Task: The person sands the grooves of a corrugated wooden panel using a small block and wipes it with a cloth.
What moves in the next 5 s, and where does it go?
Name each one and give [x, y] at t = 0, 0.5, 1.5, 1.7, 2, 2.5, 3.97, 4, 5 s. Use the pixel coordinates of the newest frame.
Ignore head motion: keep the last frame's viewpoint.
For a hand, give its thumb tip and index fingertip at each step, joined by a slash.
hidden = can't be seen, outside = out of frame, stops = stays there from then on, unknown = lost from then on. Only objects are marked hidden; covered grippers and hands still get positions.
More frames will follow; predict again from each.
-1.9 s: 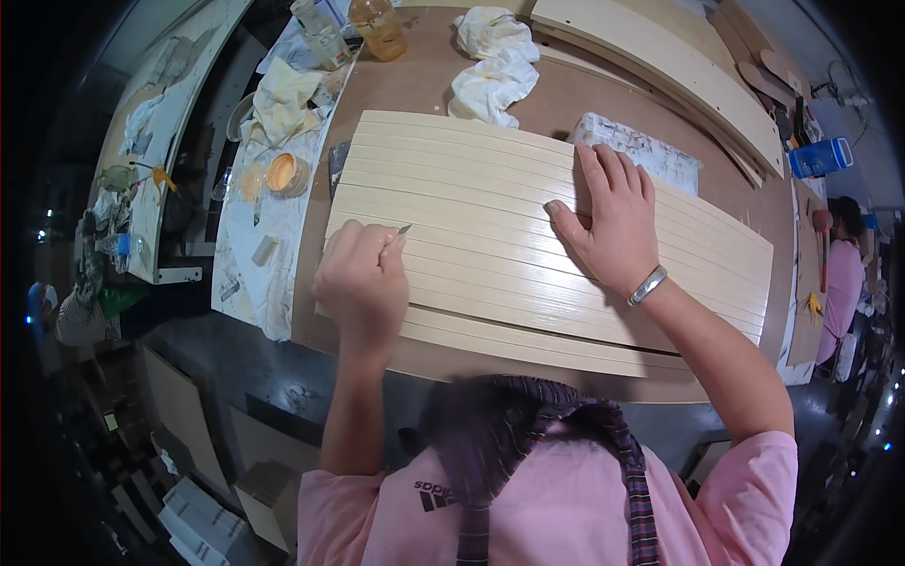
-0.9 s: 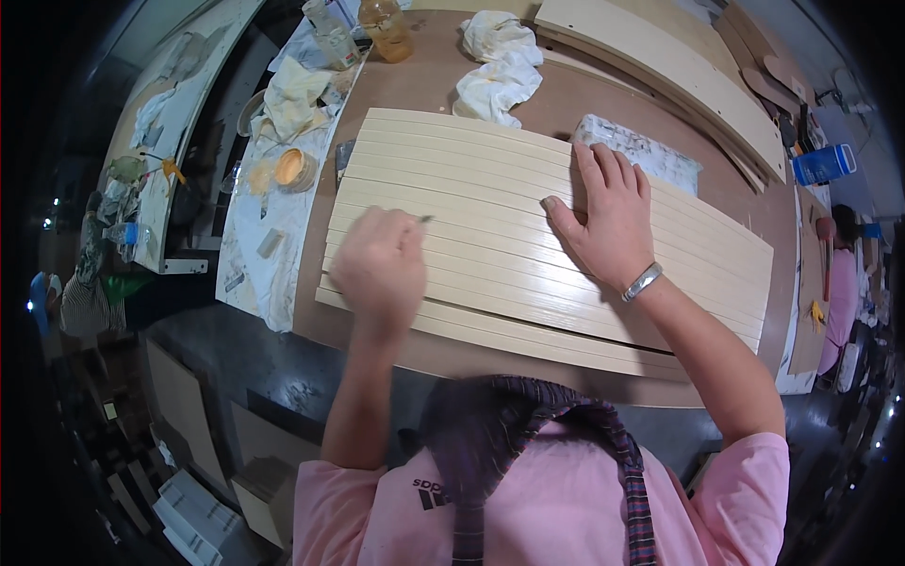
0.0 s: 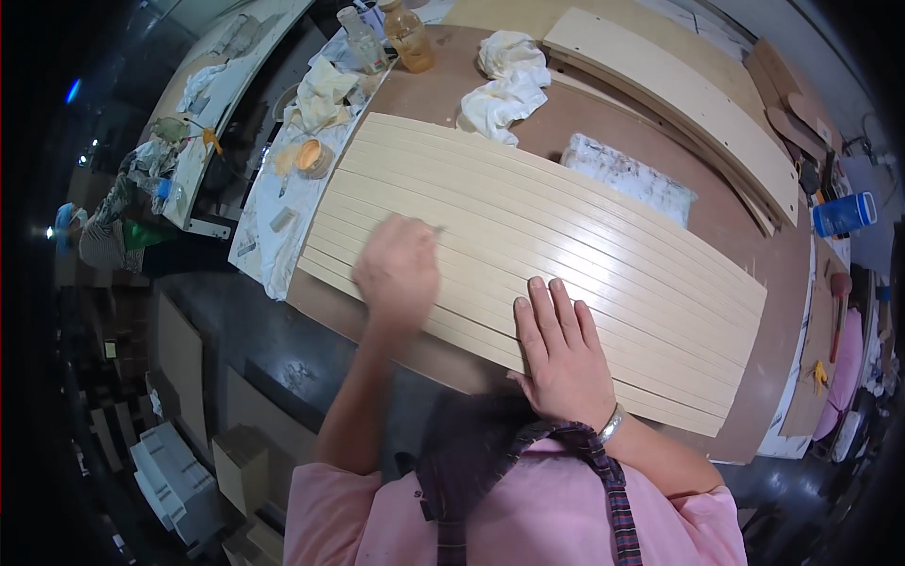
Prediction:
small metal scraper blade: [437, 231] [422, 222] [341, 223] [326, 230] [337, 225] [335, 204] [359, 148] [365, 147] [398, 146]
left hand: [429, 234]/[423, 240] [421, 230]/[417, 231] [326, 228]/[321, 229] [326, 239]/[321, 240] [334, 233]/[331, 235] [335, 210]/[328, 213] [360, 156]/[355, 157] [369, 153]/[362, 153] [400, 153]/[394, 155]

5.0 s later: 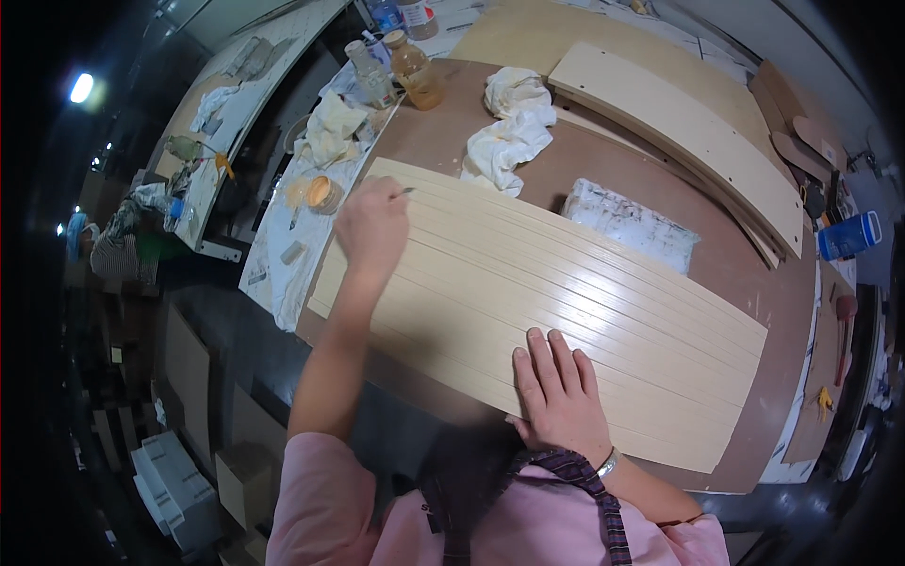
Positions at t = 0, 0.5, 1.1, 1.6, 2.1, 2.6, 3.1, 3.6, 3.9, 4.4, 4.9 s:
small metal scraper blade: [406, 191] [452, 211] [358, 188] [357, 188] [366, 189] [382, 181] [389, 186] [374, 158] [389, 155] [376, 156] [376, 162]
left hand: [408, 198]/[402, 200] [430, 208]/[427, 210] [364, 198]/[359, 199] [358, 197]/[354, 198] [362, 199]/[357, 201] [371, 190]/[368, 190] [385, 190]/[383, 191] [383, 163]/[376, 165] [390, 162]/[385, 164] [377, 160]/[371, 162] [379, 165]/[372, 164]

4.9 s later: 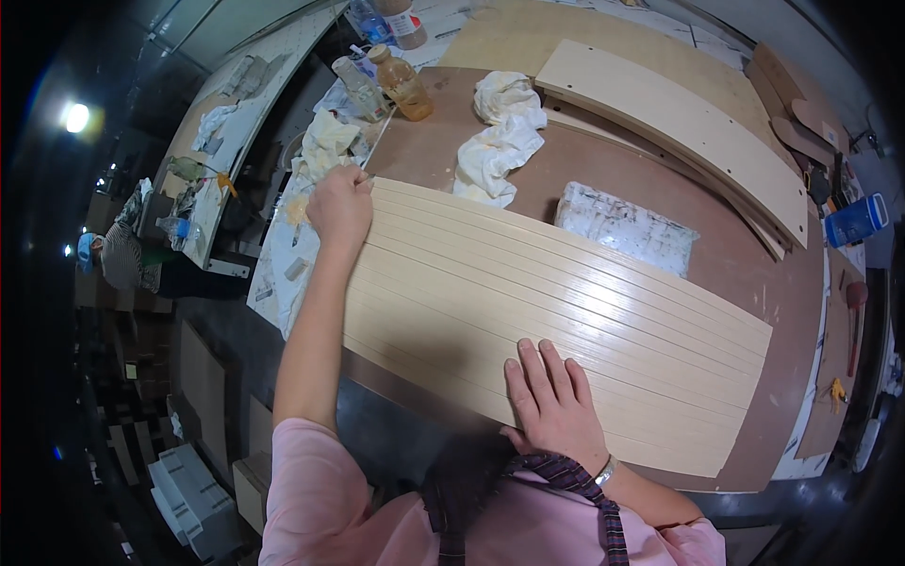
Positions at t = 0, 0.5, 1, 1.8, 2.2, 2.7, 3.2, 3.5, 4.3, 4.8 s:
small metal scraper blade: [368, 178] [472, 231] [421, 234] [381, 201] [499, 236] [462, 206] [481, 212] [545, 229] [489, 227] [487, 226]
left hand: [371, 182]/[364, 181] [447, 225]/[444, 225] [408, 237]/[406, 234] [376, 207]/[373, 209] [484, 239]/[479, 238] [452, 214]/[447, 217] [487, 222]/[482, 223] [533, 237]/[529, 237] [483, 231]/[475, 233] [490, 238]/[482, 238]
right hand: [511, 431]/[511, 362] [513, 430]/[515, 361] [515, 425]/[519, 362] [512, 431]/[514, 361] [512, 429]/[513, 361] [728, 371]/[765, 320] [741, 356]/[762, 319] [738, 354]/[761, 318] [731, 359]/[760, 316] [732, 361]/[758, 318]

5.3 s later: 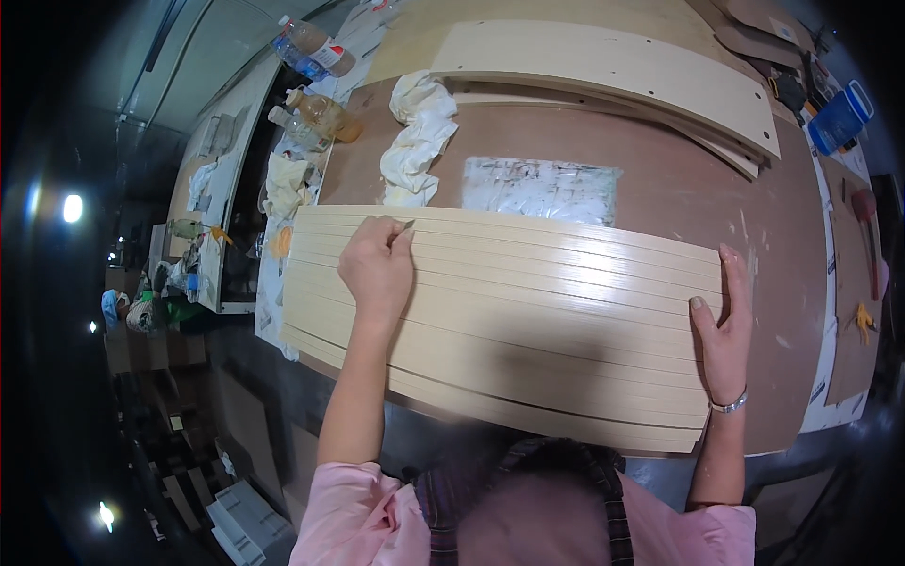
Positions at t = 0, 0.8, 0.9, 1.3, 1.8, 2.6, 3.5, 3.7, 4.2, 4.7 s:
small metal scraper blade: [409, 225] [583, 268] [598, 272] [571, 237] [627, 257] [336, 268] [375, 224] [389, 230] [388, 221] [368, 207]
left hand: [400, 233]/[393, 233] [563, 272]/[563, 273] [573, 268]/[571, 268] [555, 240]/[550, 239] [616, 261]/[613, 261] [345, 271]/[340, 272] [370, 231]/[366, 232] [379, 232]/[374, 235] [382, 225]/[376, 226] [355, 215]/[354, 219]
right hand: [698, 306]/[721, 249] [698, 302]/[721, 247] [698, 302]/[721, 247] [694, 302]/[717, 247] [693, 297]/[712, 245] [702, 293]/[721, 244] [717, 297]/[732, 250] stops

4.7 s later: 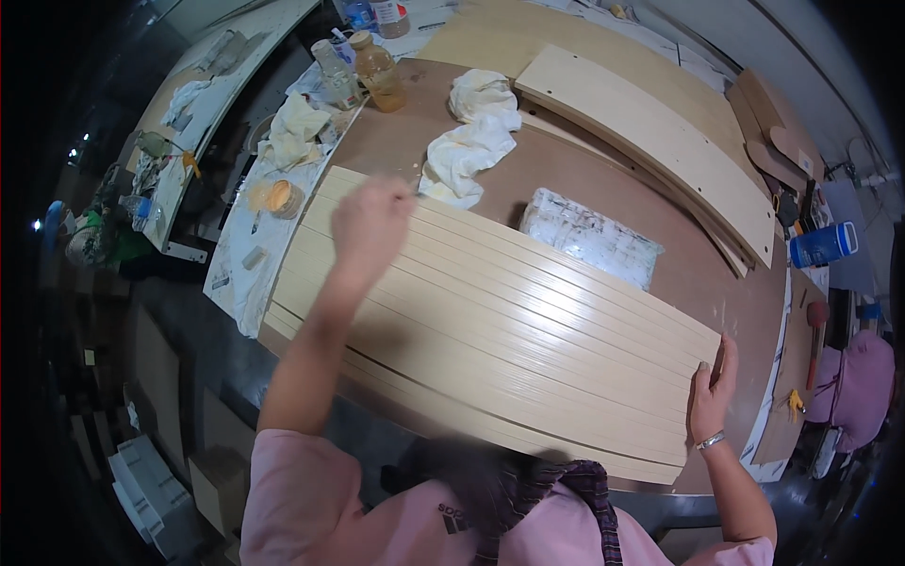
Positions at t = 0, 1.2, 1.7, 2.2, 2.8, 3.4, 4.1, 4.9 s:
small metal scraper blade: [419, 197] [396, 206] [395, 204] [319, 200] [315, 201] [330, 218] [334, 201] [309, 219]
left hand: [400, 200]/[397, 203] [387, 212]/[381, 213] [397, 213]/[389, 213] [310, 206]/[305, 207] [317, 207]/[311, 208] [334, 229]/[334, 234] [324, 206]/[323, 209] [304, 223]/[298, 224]

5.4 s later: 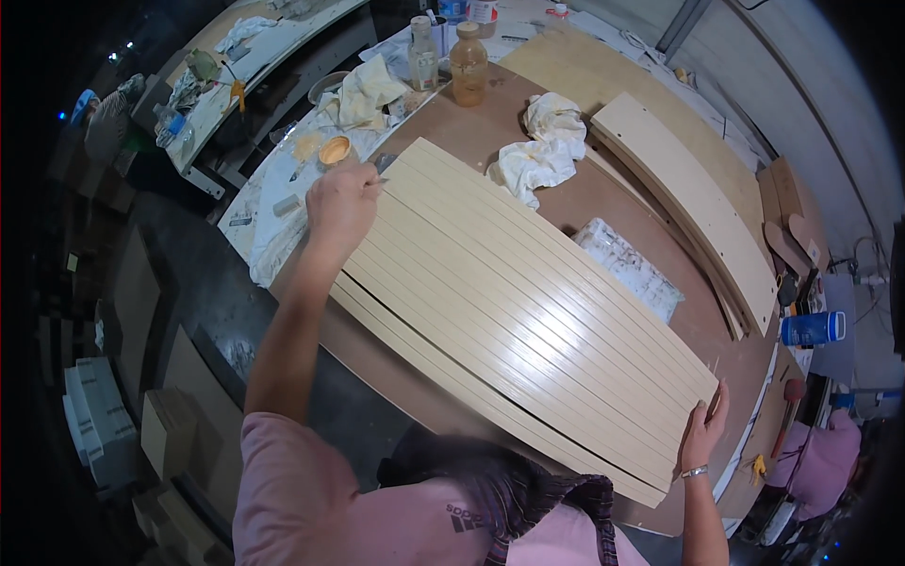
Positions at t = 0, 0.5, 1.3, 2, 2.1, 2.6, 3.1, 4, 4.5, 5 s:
small metal scraper blade: [382, 181] [396, 198] [369, 230] [426, 291] [417, 278] [443, 301] [427, 253] [461, 379] [463, 366] [413, 331]
left hand: [377, 185]/[369, 182] [402, 207]/[398, 211] [369, 239]/[366, 238] [410, 284]/[403, 295] [408, 284]/[402, 288] [422, 288]/[418, 297] [424, 262]/[421, 264] [445, 374]/[447, 379] [447, 363]/[451, 369] [408, 334]/[405, 335]
right hand: [703, 407]/[723, 380] [702, 408]/[722, 379] [554, 461]/[609, 399] stops

